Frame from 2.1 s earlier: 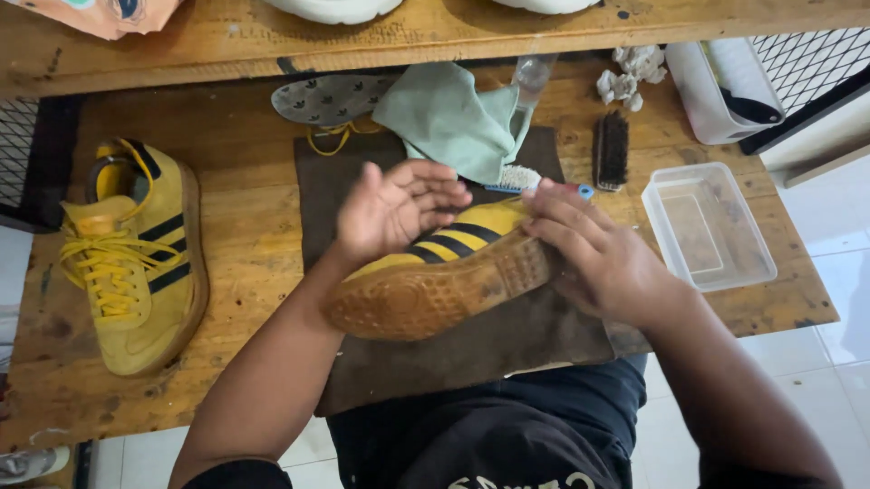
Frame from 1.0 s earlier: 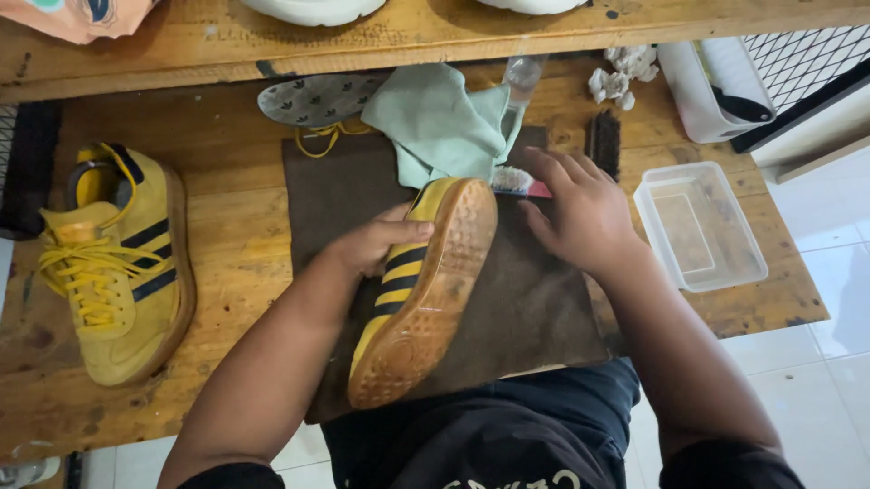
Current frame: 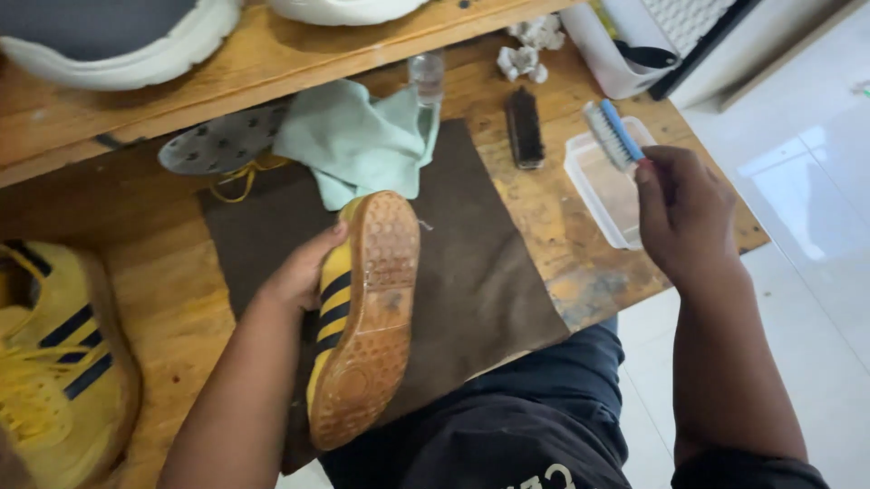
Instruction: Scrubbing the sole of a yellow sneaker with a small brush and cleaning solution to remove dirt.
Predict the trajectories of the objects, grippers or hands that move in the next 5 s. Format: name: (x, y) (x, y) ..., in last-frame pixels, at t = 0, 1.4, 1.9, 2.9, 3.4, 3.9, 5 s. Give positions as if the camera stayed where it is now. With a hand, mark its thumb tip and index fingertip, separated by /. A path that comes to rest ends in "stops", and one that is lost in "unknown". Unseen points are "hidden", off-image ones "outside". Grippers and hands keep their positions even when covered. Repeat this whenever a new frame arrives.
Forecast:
small blue brush with white bristles and red handle: (624, 143) (624, 177) (640, 170) (650, 182) (713, 153) (652, 184) (430, 245)
left hand: (344, 225)/(375, 239) (341, 228)/(375, 233) (342, 228)/(379, 232) (344, 225)/(375, 228) (343, 228)/(385, 244) (347, 230)/(383, 238) (378, 244)/(392, 210)
right hand: (648, 170)/(649, 158) (635, 199)/(628, 191) (659, 196)/(651, 185) (668, 203)/(658, 191) (732, 193)/(725, 187) (675, 207)/(669, 196) (436, 200)/(476, 207)

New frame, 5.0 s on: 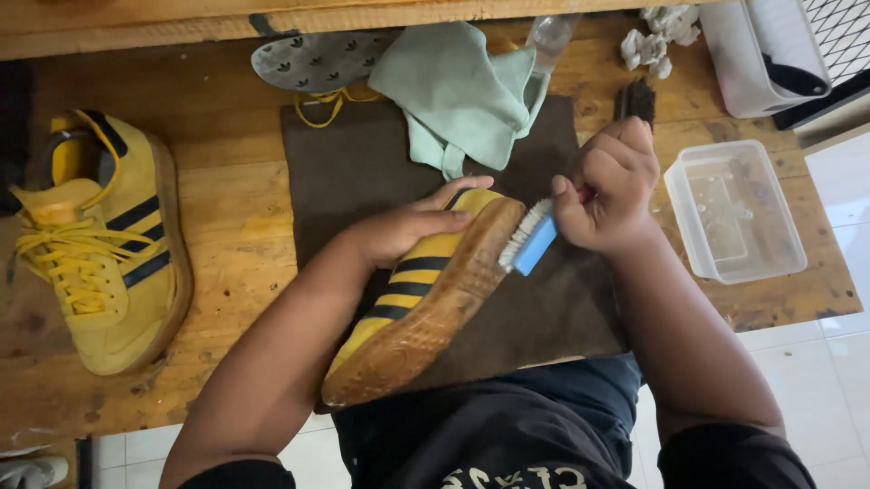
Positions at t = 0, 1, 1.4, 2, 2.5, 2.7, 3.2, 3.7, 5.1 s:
yellow sneaker with black stripes and gum sole: (424, 295) (423, 297) (424, 314) (427, 311) (436, 304) (427, 306) (420, 309) (420, 306) (412, 292)
small blue brush with white bristles and red handle: (540, 230) (496, 284) (517, 264) (523, 242) (540, 210) (523, 229) (537, 220) (546, 206) (555, 216)
left hand: (470, 213)/(484, 180) (488, 224)/(500, 190) (493, 210)/(497, 200) (505, 190)/(511, 179) (513, 193)/(514, 195) (512, 201)/(515, 198) (505, 200)/(514, 196) (507, 200)/(519, 199) (480, 191)/(502, 181)
right hand: (554, 182)/(587, 199) (501, 250)/(528, 253) (520, 208)/(550, 225) (513, 175)/(542, 196) (531, 153)/(559, 175) (510, 169)/(536, 196) (531, 159)/(555, 186) (553, 150)/(577, 176) (572, 156)/(599, 189)

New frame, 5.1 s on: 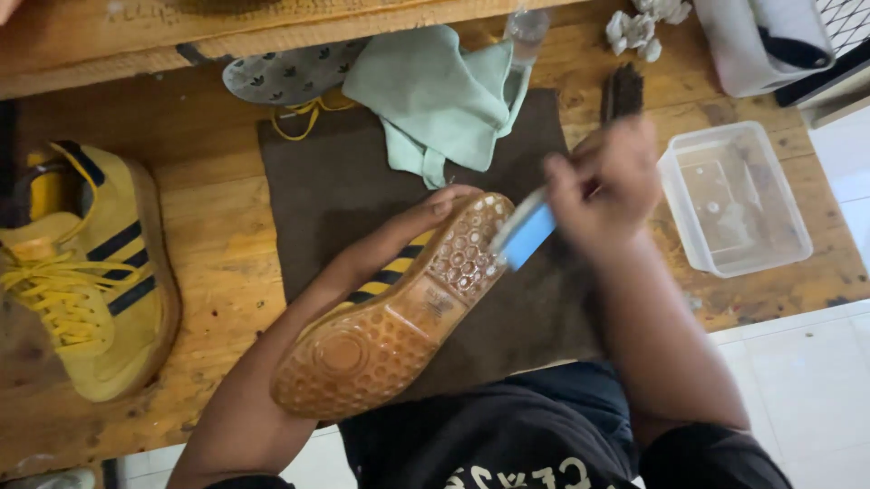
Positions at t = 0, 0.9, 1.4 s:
small blue brush with white bristles and red handle: (534, 221) (490, 299) (532, 210)
right hand: (548, 159)/(579, 191) (493, 254)/(515, 251) (536, 141)/(576, 171)

